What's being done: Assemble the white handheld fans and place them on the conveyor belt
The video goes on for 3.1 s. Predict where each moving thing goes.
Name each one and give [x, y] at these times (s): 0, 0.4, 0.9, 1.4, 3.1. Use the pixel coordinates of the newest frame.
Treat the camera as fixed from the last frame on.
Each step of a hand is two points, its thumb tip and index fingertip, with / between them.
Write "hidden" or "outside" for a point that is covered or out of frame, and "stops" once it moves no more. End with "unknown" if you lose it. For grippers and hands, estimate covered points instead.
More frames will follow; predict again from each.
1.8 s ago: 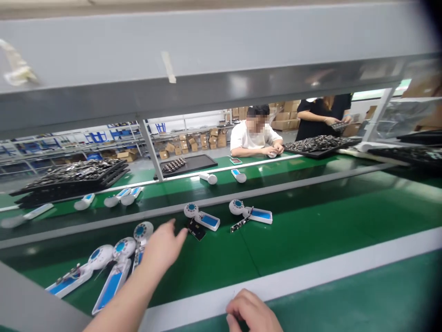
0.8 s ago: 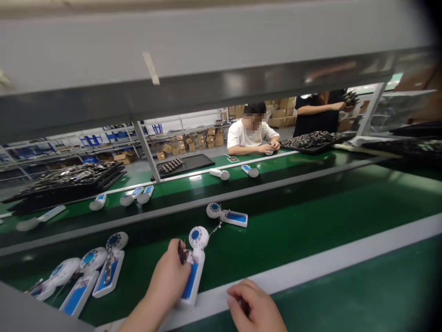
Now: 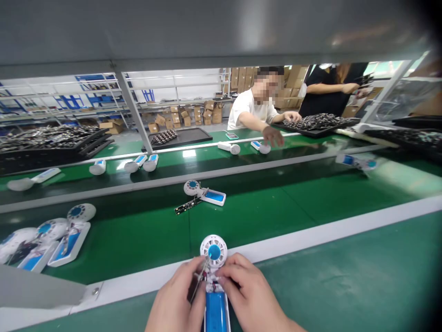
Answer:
white handheld fan with blue battery: [215, 284] [215, 285] [224, 284] [225, 280] [115, 188]
white handheld fan with blue battery: [204, 194] [204, 194] [204, 194] [204, 194] [218, 282]
left hand: [202, 281]/[208, 260] [204, 279]/[214, 269] [208, 288]/[218, 274] [206, 287]/[219, 270] unknown
right hand: [224, 276]/[214, 280] [222, 276]/[216, 283] [225, 284]/[227, 292] [225, 279]/[225, 290] [226, 267]/[222, 276]

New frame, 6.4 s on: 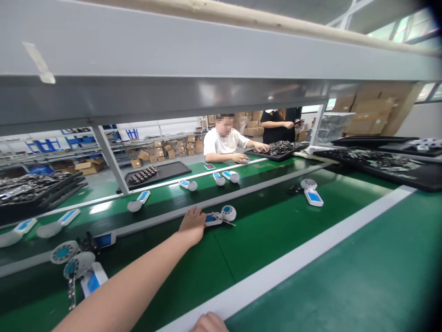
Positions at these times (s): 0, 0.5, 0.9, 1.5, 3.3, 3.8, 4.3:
white handheld fan with blue battery: [218, 217] outside outside outside outside outside [145, 266]

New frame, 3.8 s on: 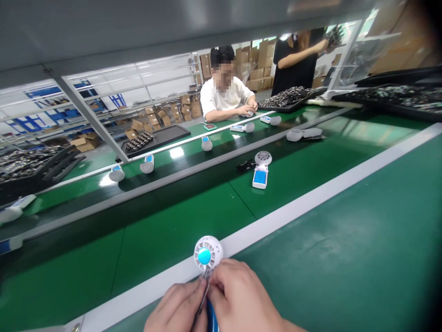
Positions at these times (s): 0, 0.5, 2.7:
white handheld fan with blue battery: [209, 279] [151, 220] [3, 289]
white handheld fan with blue battery: [261, 171] [261, 171] [195, 279]
right hand: [216, 285]/[214, 300] [221, 256]/[215, 252] [212, 278]/[211, 288]

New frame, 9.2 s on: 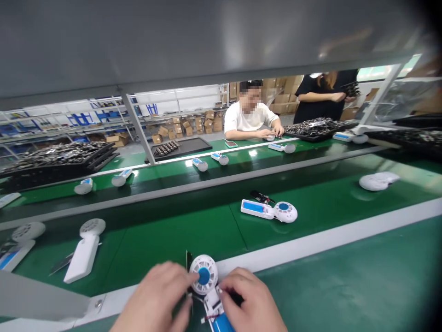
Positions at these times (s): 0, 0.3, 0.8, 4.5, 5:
white handheld fan with blue battery: [211, 296] [211, 295] [213, 295] [142, 192] [142, 192]
white handheld fan with blue battery: [269, 210] [269, 210] [269, 210] [212, 288] [223, 286]
left hand: [182, 298]/[201, 287] [182, 285]/[204, 261] [202, 318]/[203, 269] unknown
right hand: [228, 292]/[219, 297] [227, 294]/[221, 296] [224, 293]/[216, 300] [226, 283]/[220, 291] [227, 300]/[224, 311]

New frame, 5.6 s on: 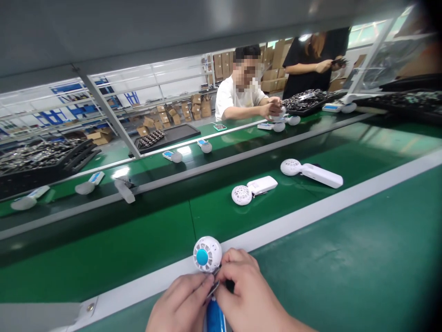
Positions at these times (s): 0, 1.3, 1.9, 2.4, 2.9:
white handheld fan with blue battery: [211, 281] [91, 224] stops
white handheld fan with blue battery: [254, 190] [221, 197] [206, 274] [206, 279] [205, 283]
left hand: [206, 298]/[216, 280] [210, 207]/[213, 190] [205, 237]/[205, 234] [196, 293]/[190, 259] [194, 298]/[198, 261]

